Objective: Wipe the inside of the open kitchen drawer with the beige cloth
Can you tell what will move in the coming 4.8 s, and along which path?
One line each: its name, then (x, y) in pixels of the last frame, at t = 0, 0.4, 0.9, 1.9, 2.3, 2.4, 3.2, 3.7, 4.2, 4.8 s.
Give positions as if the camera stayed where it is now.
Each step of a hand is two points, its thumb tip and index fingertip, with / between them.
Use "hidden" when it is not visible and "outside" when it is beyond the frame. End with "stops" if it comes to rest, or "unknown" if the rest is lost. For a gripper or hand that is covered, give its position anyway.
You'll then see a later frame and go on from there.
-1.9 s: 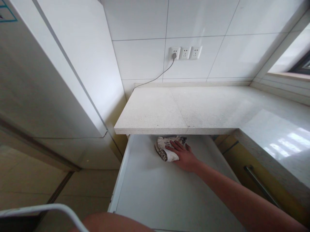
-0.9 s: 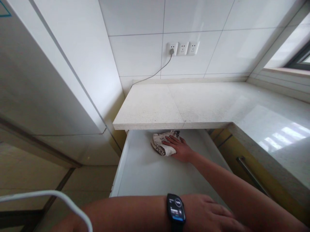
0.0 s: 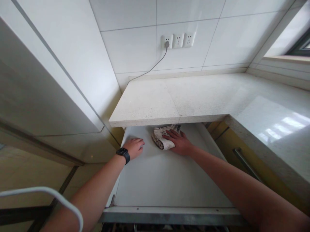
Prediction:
beige patterned cloth: (165, 136) (162, 139) (159, 143) (157, 144) (157, 143) (157, 142) (156, 141) (142, 181) (175, 131) (143, 174)
left hand: (143, 146)/(146, 144) (151, 151)/(152, 142) (136, 139)/(139, 137) (139, 141)/(141, 140) (171, 167)/(169, 168) (169, 171)/(168, 171) (161, 161)/(161, 163) (147, 140)/(149, 141) (154, 147)/(156, 148) (151, 143)/(152, 143)
right hand: (170, 148)/(164, 137) (167, 152)/(161, 139) (165, 156)/(158, 143) (164, 157)/(156, 145) unknown

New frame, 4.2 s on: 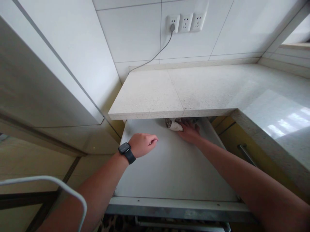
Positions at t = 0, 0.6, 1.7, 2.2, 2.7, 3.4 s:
beige patterned cloth: (177, 124) (144, 167) (149, 125) (137, 143) (135, 128) (157, 154)
left hand: (156, 141)/(158, 142) (152, 136)/(154, 137) (152, 137)/(152, 138) (150, 135)/(150, 136) (152, 137)/(152, 138) (161, 155)/(164, 141)
right hand: (178, 130)/(177, 121) (158, 170)/(145, 163) (150, 127)/(150, 120) (139, 159)/(132, 147) (144, 142)/(138, 134) (167, 165)/(156, 153)

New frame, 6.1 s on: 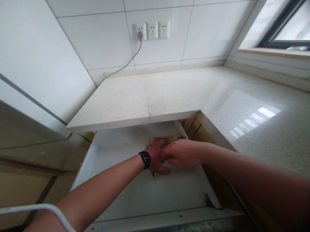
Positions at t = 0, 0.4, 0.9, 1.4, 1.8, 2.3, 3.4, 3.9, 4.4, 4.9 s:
beige patterned cloth: (167, 153) (149, 131) (132, 135) (119, 136) (152, 135) (167, 165) (139, 152) (151, 167) (147, 164) (151, 149)
left hand: (169, 173)/(177, 153) (164, 135)/(160, 123) (140, 138)/(137, 127) (132, 137)/(126, 127) (163, 141)/(159, 127) (175, 186)/(179, 160) (139, 170)/(146, 150) (144, 187)/(158, 167) (141, 183)/(153, 166) (147, 167)/(159, 150)

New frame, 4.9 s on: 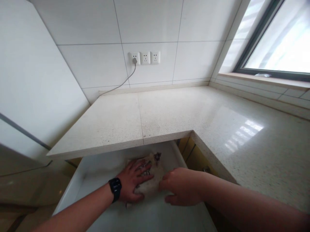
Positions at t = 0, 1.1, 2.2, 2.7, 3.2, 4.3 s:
beige patterned cloth: (145, 175) (157, 163) (159, 155) (174, 226) (157, 172) (150, 230)
left hand: (140, 200)/(153, 176) (162, 190)/(166, 168) (167, 174)/(168, 153) outside/(181, 229) (156, 201)/(165, 177) outside

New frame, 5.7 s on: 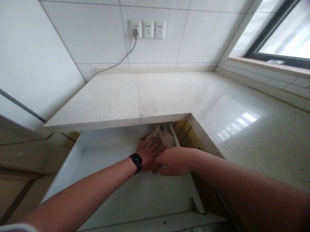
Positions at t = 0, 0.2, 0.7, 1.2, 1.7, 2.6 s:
beige patterned cloth: (158, 143) (160, 174) (144, 182) (144, 155) (142, 154) (123, 135)
left hand: (161, 166)/(165, 148) (154, 197)/(167, 176) (128, 209)/(148, 189) (146, 171)/(152, 165) outside/(163, 231) outside/(156, 218)
right hand: (161, 175)/(156, 168) (160, 174)/(151, 170) (161, 166)/(156, 162) (161, 153)/(151, 137) (157, 179)/(143, 156) (117, 148)/(118, 134)

